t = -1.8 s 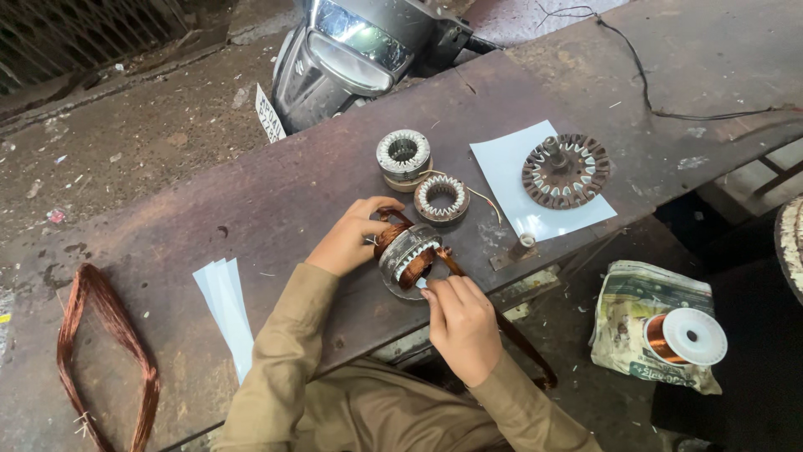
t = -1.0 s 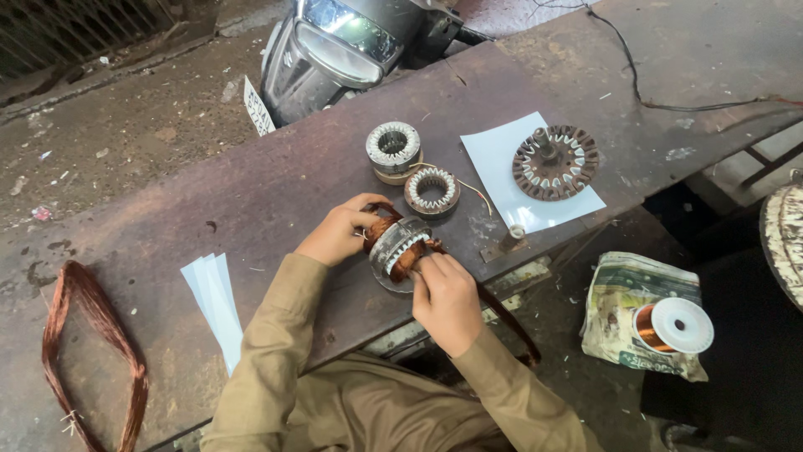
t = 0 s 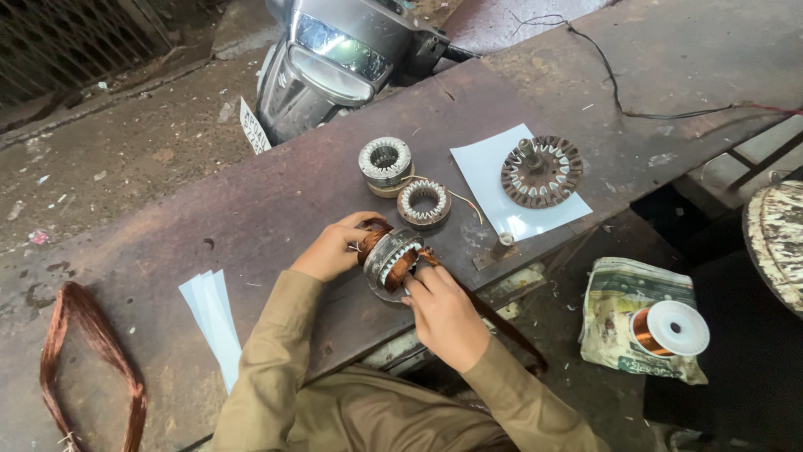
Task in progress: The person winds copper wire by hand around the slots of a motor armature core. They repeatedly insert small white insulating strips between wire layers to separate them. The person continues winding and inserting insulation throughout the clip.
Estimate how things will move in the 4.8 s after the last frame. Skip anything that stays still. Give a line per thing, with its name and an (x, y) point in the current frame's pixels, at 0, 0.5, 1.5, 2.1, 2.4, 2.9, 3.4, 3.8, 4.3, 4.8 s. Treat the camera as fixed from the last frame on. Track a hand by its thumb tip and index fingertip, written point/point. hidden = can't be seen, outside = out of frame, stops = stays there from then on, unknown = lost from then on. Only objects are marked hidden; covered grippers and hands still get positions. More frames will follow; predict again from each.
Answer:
long copper wire coil loop: (509, 330) (509, 330) (509, 330) (496, 320) (492, 315) (489, 321) (487, 317) (490, 323) (491, 332) (474, 339)
left hand: (366, 256)/(384, 239) (364, 258)/(381, 241) (368, 254)/(382, 237) (367, 254)/(382, 237) (369, 254)/(383, 235) (363, 248)/(376, 228) (363, 250)/(376, 237) (382, 240)/(387, 217) (389, 253)/(393, 233) (384, 250)/(388, 232)
right hand: (408, 302)/(403, 282) (401, 297)/(404, 289) (414, 289)/(413, 282) (407, 286)/(416, 273) (409, 286)/(417, 275) (411, 289)/(417, 282) (410, 301)/(404, 282) (419, 310)/(427, 290) (489, 387)/(496, 384) (495, 417)/(497, 401)

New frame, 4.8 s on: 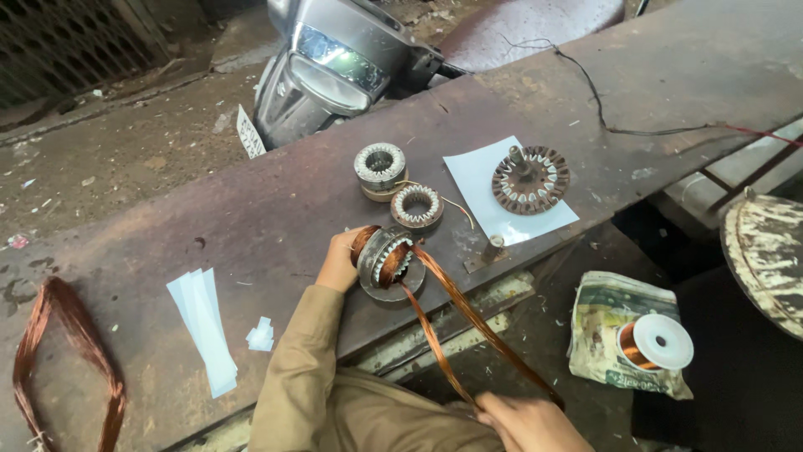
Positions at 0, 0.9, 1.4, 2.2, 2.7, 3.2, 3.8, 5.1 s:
long copper wire coil loop: (467, 343) (399, 365) stops
left hand: (377, 252)/(382, 234) (388, 256)/(390, 238) (368, 241)/(378, 231) (371, 241)/(381, 236) (370, 241)/(381, 237) (370, 239)/(382, 238) (372, 241)/(382, 238) (360, 246)/(371, 236)
right hand: (487, 421)/(489, 406) (410, 303)/(362, 270) (393, 273)/(379, 230) (404, 289)/(394, 277) (384, 306)/(363, 292) (385, 271)/(376, 256) (405, 271)/(384, 252) (431, 278)/(440, 261)

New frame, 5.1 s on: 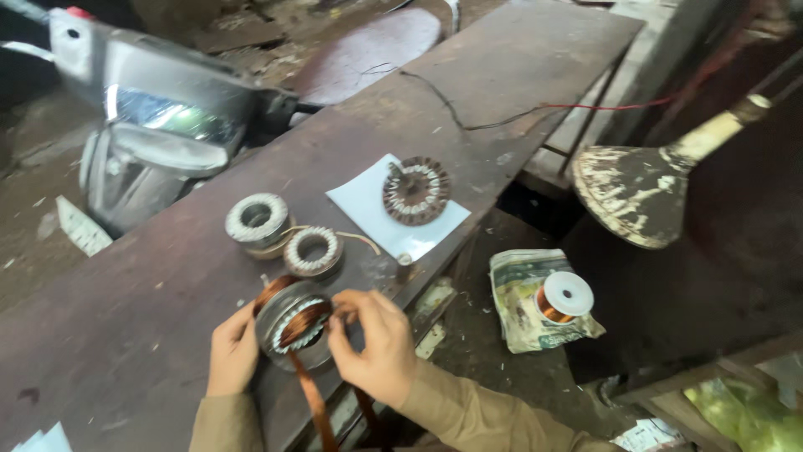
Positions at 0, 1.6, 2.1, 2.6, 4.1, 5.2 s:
steel stator core with copper windings: (294, 319) (282, 319) (278, 328) (278, 326) (283, 326) (291, 324)
long copper wire coil loop: (334, 409) hidden (380, 405) (381, 402) (358, 426) (358, 426)
left hand: (256, 314)/(265, 298) (241, 310)/(259, 314) (281, 357)/(272, 332) (284, 352)/(265, 327) (290, 354)/(261, 330) (293, 352)/(265, 329)

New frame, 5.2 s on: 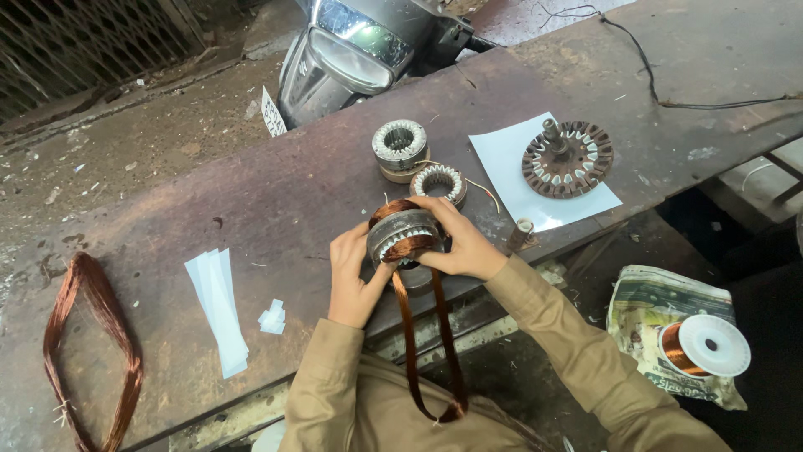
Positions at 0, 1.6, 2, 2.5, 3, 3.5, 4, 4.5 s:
long copper wire coil loop: (429, 345) (437, 347) (449, 342) (435, 344) (443, 349) (439, 358) (438, 338) (431, 333)
left hand: (396, 262)/(381, 232) (396, 262)/(383, 240) (390, 260)/(366, 230) (415, 375)/(432, 361) (441, 404)/(451, 390) (462, 408)/(473, 375) (448, 415)/(455, 362) (430, 393)/(448, 378)
right hand: (418, 259)/(409, 201) (440, 450)/(425, 412) (486, 436)/(469, 420) (466, 388)/(454, 362) (413, 346)/(396, 330) (412, 324)/(401, 309) (408, 310)/(399, 285) (398, 316)/(384, 296)

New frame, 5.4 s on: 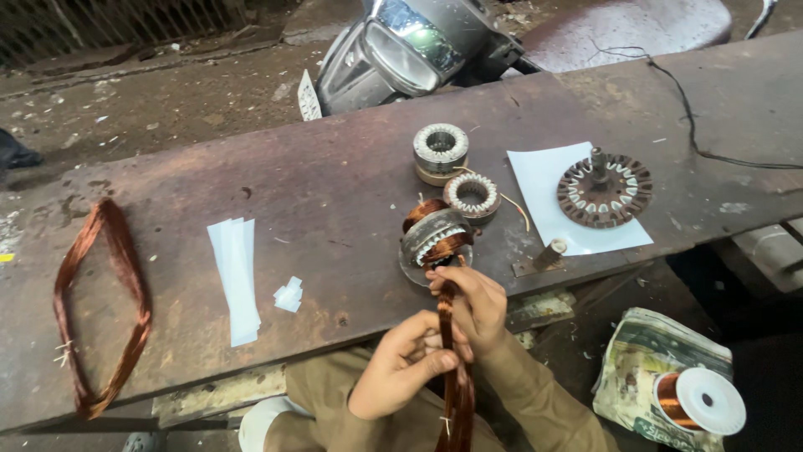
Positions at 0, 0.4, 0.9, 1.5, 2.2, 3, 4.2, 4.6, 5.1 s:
long copper wire coil loop: (452, 358) (439, 344) (452, 331) (486, 325) (449, 330) (453, 330) (446, 318) (439, 309) (441, 323)
left hand: (452, 359)/(457, 339) (450, 305)/(455, 286) (474, 297)/(475, 276) (473, 283)/(469, 277) (409, 226)/(413, 214) (413, 237)/(423, 221) (406, 228)/(412, 213) (406, 232)/(417, 214) (414, 234)/(420, 208)
right hand: (453, 284)/(442, 265) (467, 265)/(458, 255) (499, 264)/(479, 248) (477, 235)/(467, 246) (467, 231)/(471, 233) (461, 252)/(461, 239) (450, 238)/(430, 199) (454, 235)/(459, 200) (459, 256)/(462, 242)

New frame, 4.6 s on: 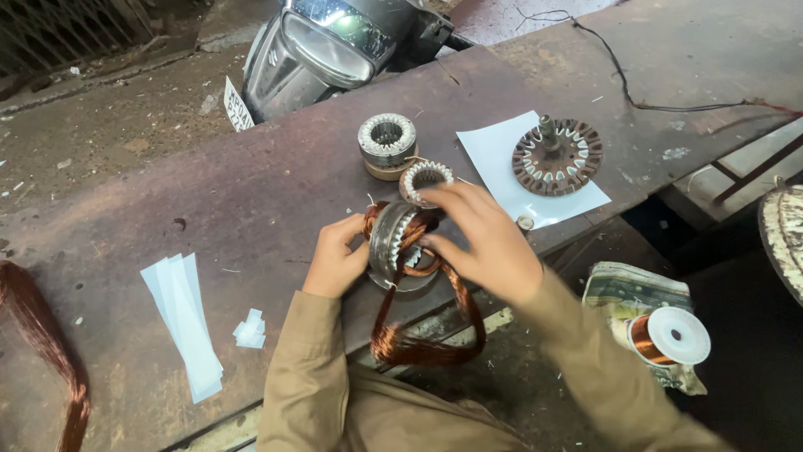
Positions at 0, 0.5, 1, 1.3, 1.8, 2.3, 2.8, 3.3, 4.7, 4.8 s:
long copper wire coil loop: (427, 321) (429, 333) (433, 330) (435, 330) (449, 329) (457, 325) (457, 333) (457, 326) (443, 336) (441, 338)
right hand: (428, 238)/(429, 200) (436, 258)/(437, 242) (437, 246)/(439, 233) (434, 248)/(439, 235) (436, 250)/(436, 231) (441, 246)/(440, 229) (436, 248)/(441, 231) (446, 261)/(439, 221) (434, 244)/(440, 223) (432, 247)/(439, 224)

